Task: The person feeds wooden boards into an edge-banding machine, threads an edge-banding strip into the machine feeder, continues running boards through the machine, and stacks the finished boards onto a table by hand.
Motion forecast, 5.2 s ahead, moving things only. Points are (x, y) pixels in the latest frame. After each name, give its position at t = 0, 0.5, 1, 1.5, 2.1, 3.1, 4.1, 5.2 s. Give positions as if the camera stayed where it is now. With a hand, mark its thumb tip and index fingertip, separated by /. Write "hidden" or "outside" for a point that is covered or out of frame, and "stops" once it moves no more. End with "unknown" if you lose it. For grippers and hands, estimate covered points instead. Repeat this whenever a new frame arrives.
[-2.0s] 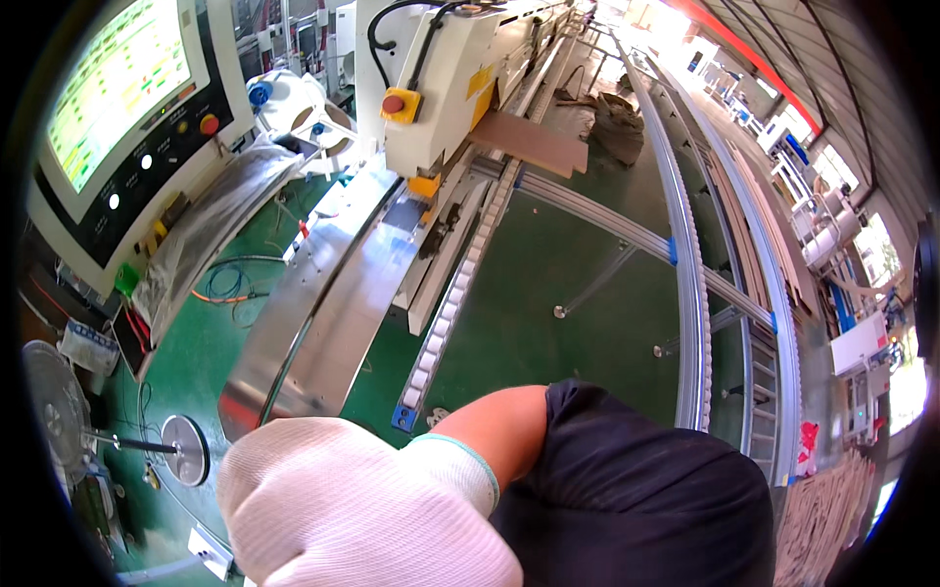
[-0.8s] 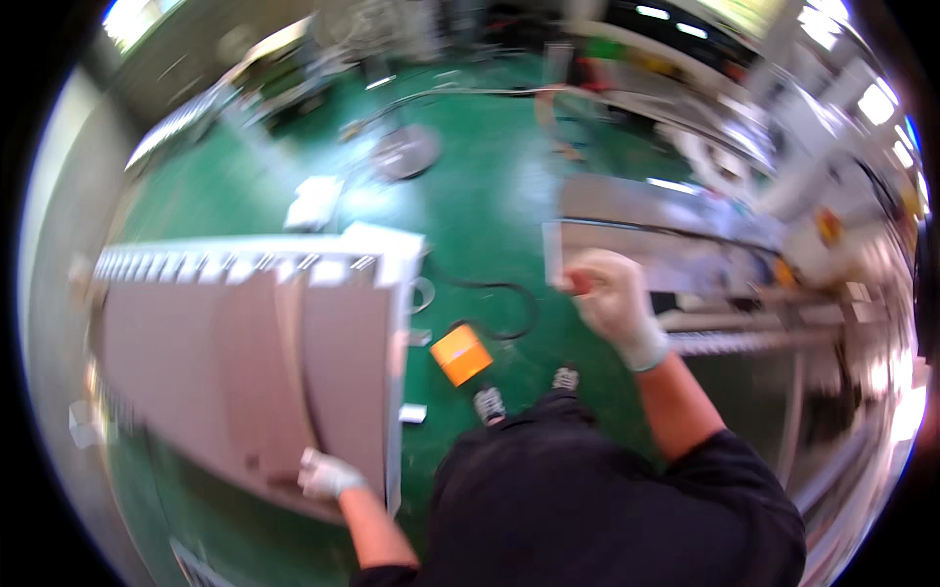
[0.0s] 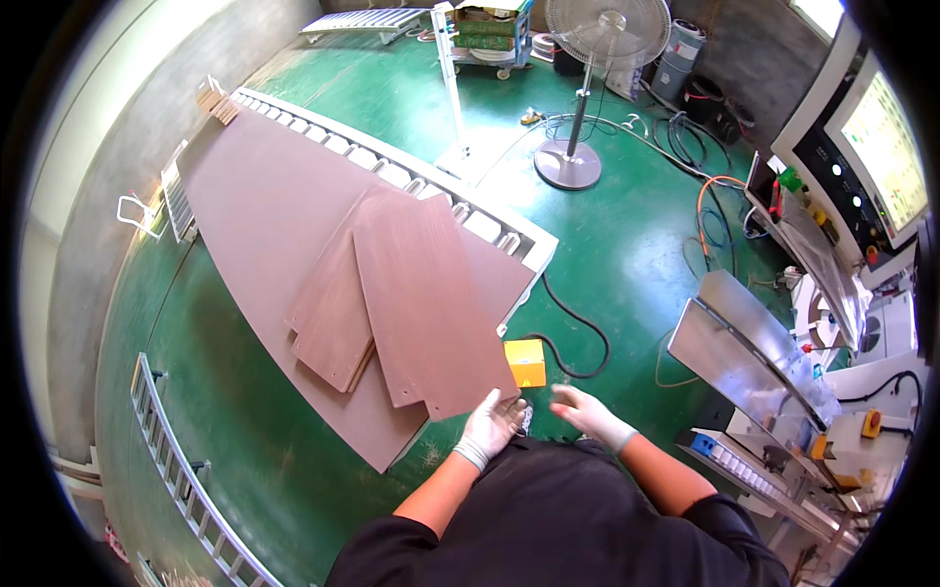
brown notched wooden board: (426, 304) (466, 310) (645, 322) (720, 474) (748, 483) (775, 487) (821, 508) hidden
left hand: (492, 390)/(507, 391) (413, 369)/(413, 359) (560, 330)/(576, 324) (658, 485)/(651, 484) (729, 362)/(736, 346) (710, 351)/(721, 330) (714, 365)/(720, 345) (376, 365)/(368, 366)
right hand: (553, 407)/(554, 391) (541, 364)/(539, 372) (700, 389)/(690, 378) (631, 550)/(627, 542) (672, 551)/(671, 535) (703, 568)/(701, 556) (740, 459)/(746, 456) (729, 434)/(728, 437)

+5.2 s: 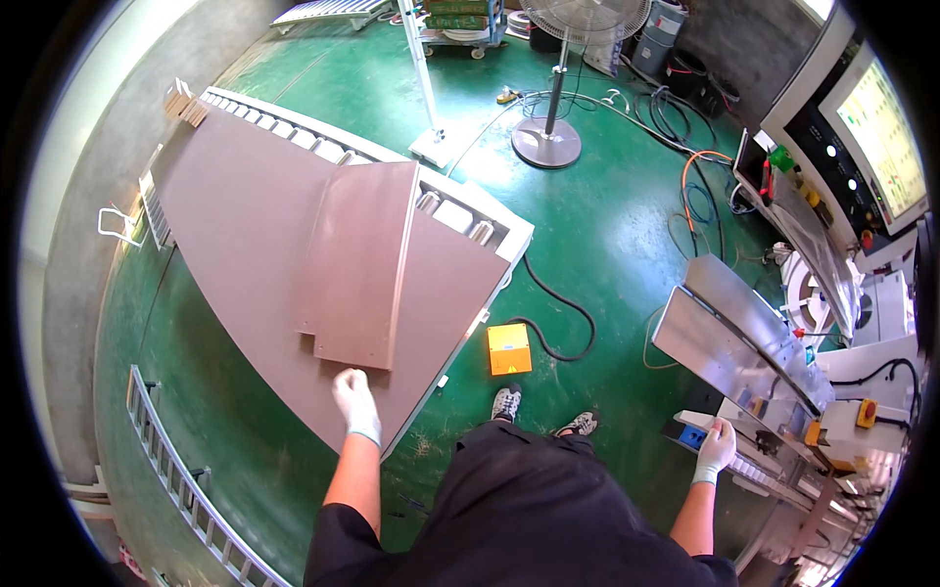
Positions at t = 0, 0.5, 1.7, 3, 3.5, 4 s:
brown notched wooden board: (364, 264) (383, 259) (499, 338) (738, 467) (762, 463) (776, 476)
left hand: (351, 368)/(344, 368) (347, 312)/(322, 325) (405, 352)/(428, 342) (691, 361)/(705, 342) (676, 371)/(696, 345) (674, 376)/(695, 350)
right hand: (719, 419)/(718, 421) (703, 414)/(704, 417) (565, 383)/(557, 373) (661, 533)/(655, 527) (691, 544)/(685, 541) (727, 550)/(721, 547)

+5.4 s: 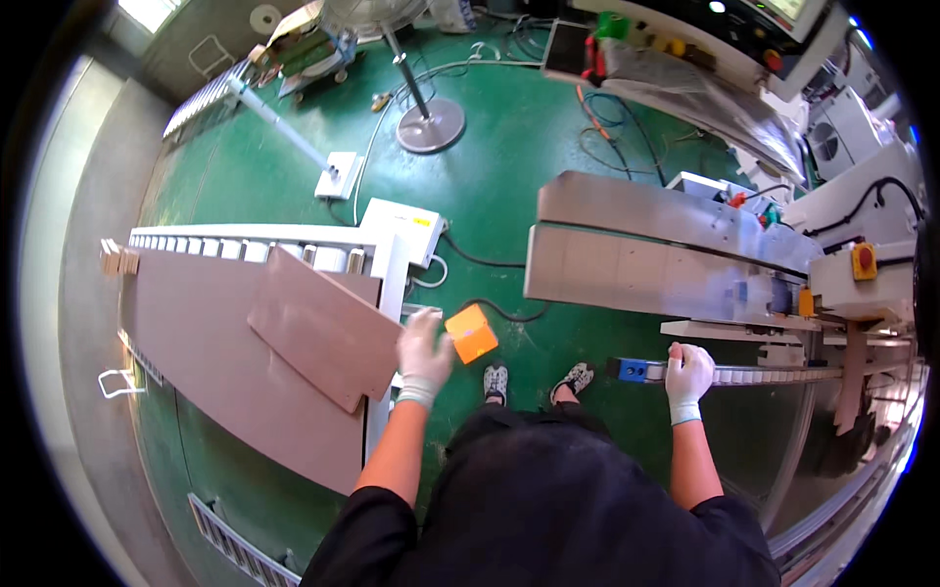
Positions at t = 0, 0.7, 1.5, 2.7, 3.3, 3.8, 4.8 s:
brown notched wooden board: (323, 326) (330, 335) (382, 338) (715, 408) (790, 374) (814, 368) (848, 375)
left hand: (443, 340)/(432, 318) (357, 394)/(352, 401) (354, 359)/(369, 347) (610, 304)/(613, 300) (582, 295)/(613, 266) (580, 300)/(613, 274) (605, 330)/(608, 292)
right hand: (679, 343)/(681, 355) (532, 339)/(526, 335) (483, 324)/(485, 315) (651, 484)/(648, 474) (719, 462)/(712, 457) (766, 455)/(761, 450) (680, 381)/(674, 386)

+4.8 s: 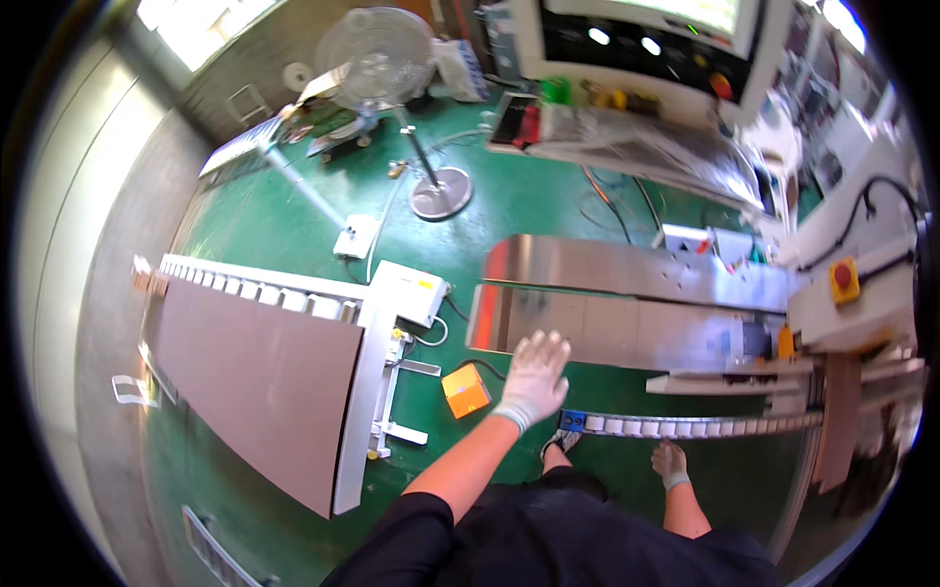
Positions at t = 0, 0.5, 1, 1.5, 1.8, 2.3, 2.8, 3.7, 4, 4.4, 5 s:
left hand: (563, 383)/(566, 347) (418, 521)/(417, 514) (422, 549)/(426, 545) outside (362, 571)/(366, 569) (253, 500)/(259, 504) (221, 468)/(226, 470) (161, 372)/(166, 372) (159, 338)/(164, 338) (166, 294)/(171, 294) (180, 271)/(185, 269)
right hand: (669, 441)/(662, 447) (570, 427)/(570, 432) (345, 450)/(336, 438) (293, 429)/(283, 413) (254, 399)/(251, 385) (240, 381)/(242, 360) (212, 357)/(213, 344) (188, 343)/(190, 332) (188, 332)/(189, 329) (188, 311)/(197, 312) (192, 295)/(197, 296)

